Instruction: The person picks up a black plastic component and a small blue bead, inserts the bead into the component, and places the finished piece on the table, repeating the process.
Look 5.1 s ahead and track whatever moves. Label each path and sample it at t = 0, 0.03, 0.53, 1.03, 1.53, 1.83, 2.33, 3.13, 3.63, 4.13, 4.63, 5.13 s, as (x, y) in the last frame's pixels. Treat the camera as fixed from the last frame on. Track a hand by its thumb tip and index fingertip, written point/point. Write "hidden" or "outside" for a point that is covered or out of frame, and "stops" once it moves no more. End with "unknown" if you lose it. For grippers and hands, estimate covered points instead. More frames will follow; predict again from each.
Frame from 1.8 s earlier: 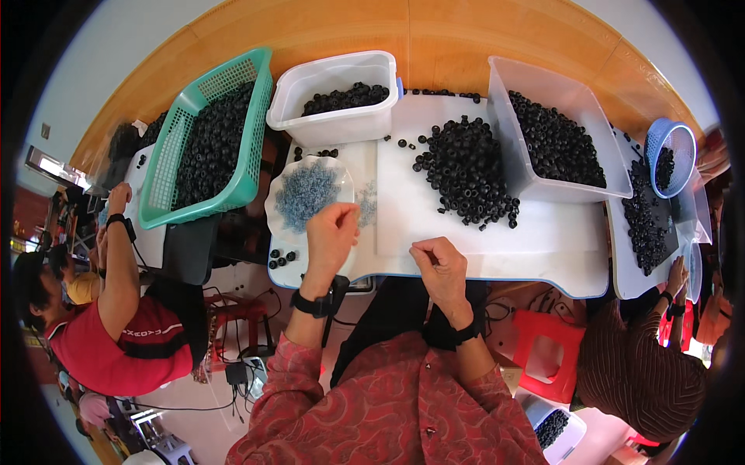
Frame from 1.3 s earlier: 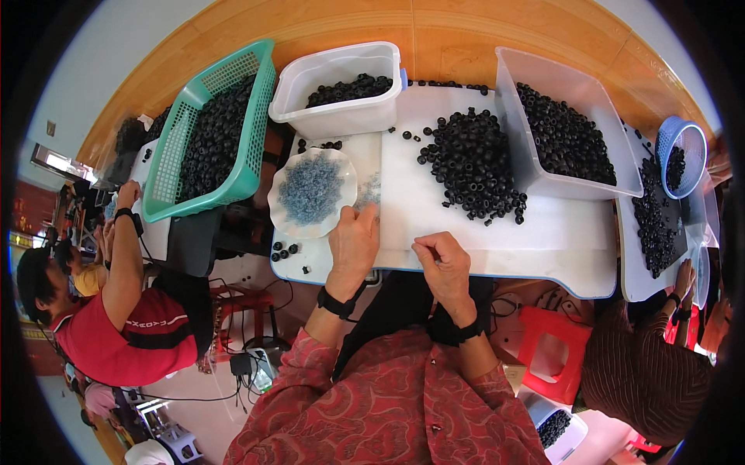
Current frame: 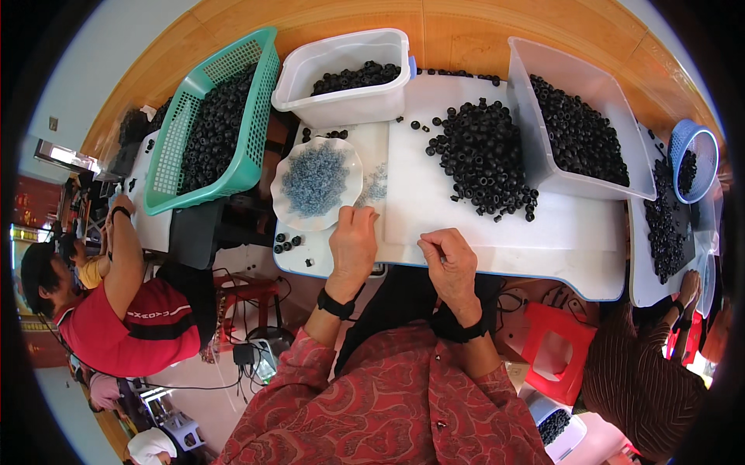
black round plastic component: hidden hidden hidden hidden hidden hidden hidden (459, 189) (444, 192) (431, 230) (429, 232) (433, 236)
small blue bead: hidden hidden hidden hidden hidden (402, 233) (430, 237) hidden hidden (447, 237) (443, 236) (440, 238)
left hand: (376, 219)/(372, 211) (374, 219)/(370, 211) (371, 224)/(366, 212) (368, 228)/(368, 219) (369, 221)/(367, 216) (396, 227)/(400, 222) (424, 232)/(431, 222) (459, 194)/(460, 183) (441, 194)/(446, 185) (421, 227)/(431, 225) (419, 230)/(431, 220) (422, 234)/(431, 226)
right hand: (424, 241)/(429, 239) (424, 241)/(428, 239) (424, 243)/(429, 241) (424, 244)/(428, 241) (424, 244)/(428, 241) (427, 244)/(431, 239) (438, 243)/(437, 234) (446, 242)/(450, 241) (448, 241)/(449, 240) (450, 241)/(450, 239) (445, 244)/(446, 240) (444, 243)/(445, 237)

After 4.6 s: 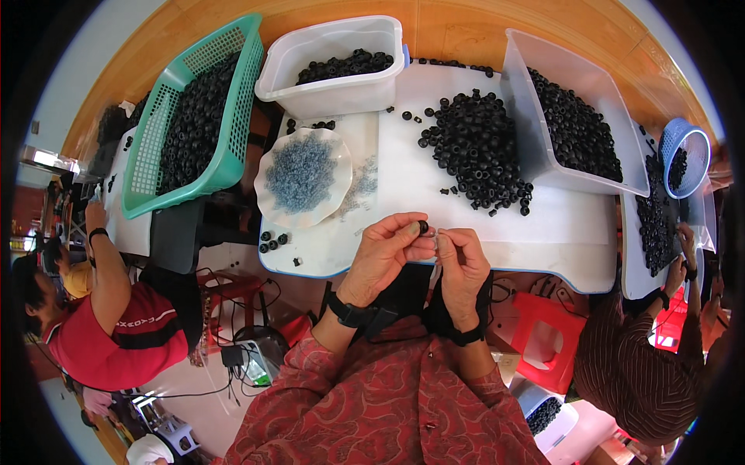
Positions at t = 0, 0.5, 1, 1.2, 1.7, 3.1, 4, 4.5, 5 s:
black round plastic component: (423, 227) (426, 231) (425, 234) (424, 234) (419, 236) (405, 231) (412, 233) stops
small black plastic insert: (443, 192) (443, 192) (443, 192) (443, 192) (443, 192) (447, 199) (423, 229) stops
right hand: (439, 239)/(440, 236) (438, 238)/(439, 233) (434, 240)/(436, 233) (432, 239)/(435, 233) (424, 241)/(425, 238) (448, 205)/(450, 198) (427, 235)/(428, 220) (427, 235)/(425, 226) (424, 236)/(423, 227)

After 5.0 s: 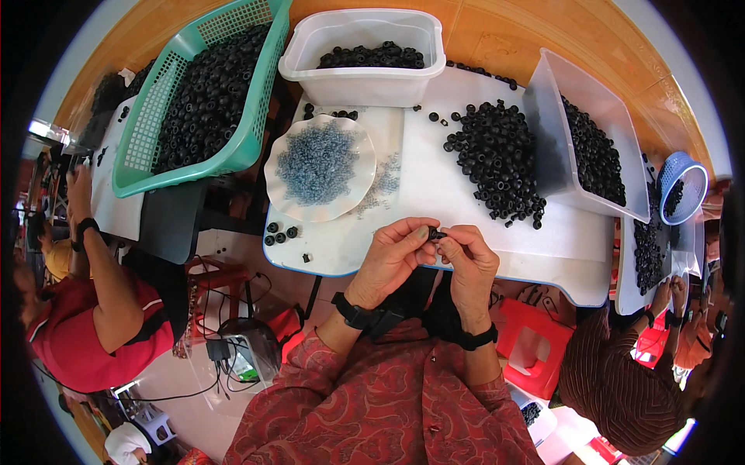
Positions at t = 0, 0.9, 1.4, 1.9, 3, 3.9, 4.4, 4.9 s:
left hand: (421, 229)/(436, 221) (423, 233)/(436, 223) (430, 239)/(438, 230) (429, 226)/(434, 222) (435, 239)/(441, 226) (437, 242)/(444, 223) (446, 248)/(450, 229) (452, 244)/(451, 221)
right hand: (443, 241)/(444, 232) (441, 242)/(446, 234) (443, 244)/(447, 236) (437, 235)/(439, 228) (443, 240)/(440, 226) (450, 237)/(445, 228) (442, 233)/(445, 203) (433, 238)/(426, 208)

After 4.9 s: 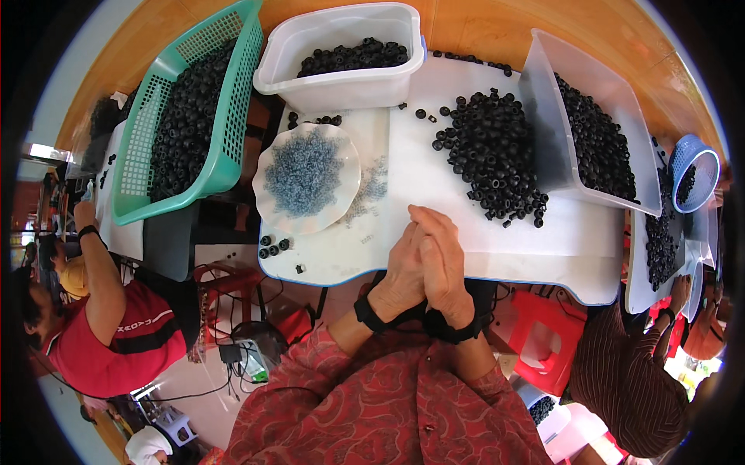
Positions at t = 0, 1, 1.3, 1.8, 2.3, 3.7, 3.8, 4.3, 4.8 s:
black round plastic component: hidden (434, 234) (433, 236) (434, 236) (438, 240) (437, 243) (437, 241) (392, 125) hidden
left hand: (446, 248)/(444, 224) (425, 236)/(432, 226) (431, 245)/(435, 226) (430, 243)/(434, 228) (438, 249)/(441, 232) (423, 224)/(441, 237) (423, 225)/(441, 236) (381, 114)/(394, 125) (377, 139)/(378, 144)
right hand: (424, 245)/(415, 213) (447, 242)/(449, 226) (445, 243)/(447, 233) (441, 243)/(443, 233) (447, 243)/(447, 236) (451, 243)/(450, 249) (449, 241)/(449, 248) (455, 240)/(448, 238) (454, 238)/(447, 235)

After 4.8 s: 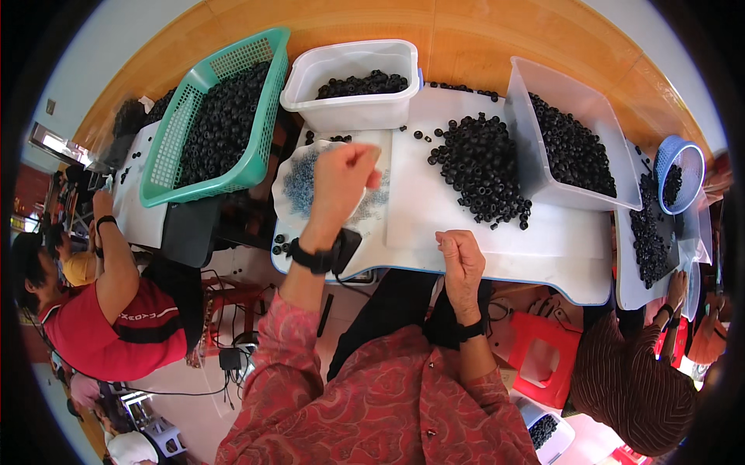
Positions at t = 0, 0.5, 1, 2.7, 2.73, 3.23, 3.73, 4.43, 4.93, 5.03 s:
black round plastic component: hidden hidden hidden (467, 217) (467, 217) (448, 230) (429, 235) (425, 244) stops
small blue bead: hidden hidden hidden hidden hidden (398, 239) (405, 238) (415, 239) hidden hidden
left hand: (378, 152)/(379, 157) (372, 230)/(375, 221) (376, 226)/(373, 218) (379, 233)/(380, 227) (380, 234)/(381, 229) (393, 241)/(396, 237) (395, 235)/(406, 237) (407, 237)/(416, 237) (410, 244)/(417, 242) (410, 246)/(416, 243)
right hand: (445, 239)/(439, 238) (436, 241)/(437, 235) (436, 241)/(436, 236) (474, 224)/(474, 215) (472, 224)/(472, 217) (450, 237)/(459, 223) (432, 243)/(436, 227) (425, 254)/(427, 236) (420, 255)/(424, 239) (419, 255)/(423, 240)

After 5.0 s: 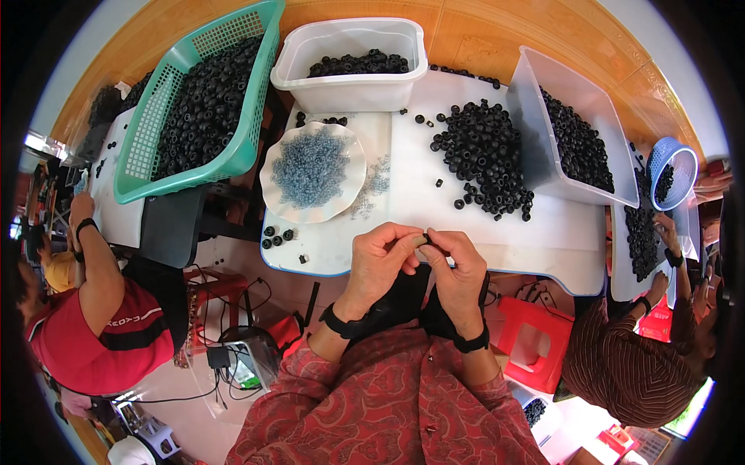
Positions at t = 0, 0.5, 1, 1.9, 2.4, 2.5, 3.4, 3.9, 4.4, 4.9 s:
black round plastic component: (426, 237) (421, 241) (420, 241) hidden hidden hidden (409, 235) (413, 237) stops
small black plastic insert: (439, 183) (439, 183) (439, 183) (439, 183) (439, 183) (439, 183) (436, 204) (439, 225) (433, 233) (432, 237)
left hand: (416, 237)/(421, 234) (411, 237)/(411, 238) (410, 236)/(408, 240) (403, 230)/(413, 225) (402, 227)/(409, 220) (402, 228)/(408, 221) (401, 229)/(412, 223) (406, 231)/(417, 223) (418, 237)/(427, 230) (411, 235)/(421, 229)
right hand: (425, 247)/(430, 231) (421, 249)/(425, 232) (420, 250)/(425, 233) (411, 244)/(411, 231) (451, 208)/(445, 189) (450, 203)/(443, 185) (442, 209)/(439, 198) (447, 225)/(438, 217) (436, 239)/(433, 225) (435, 242)/(434, 230)

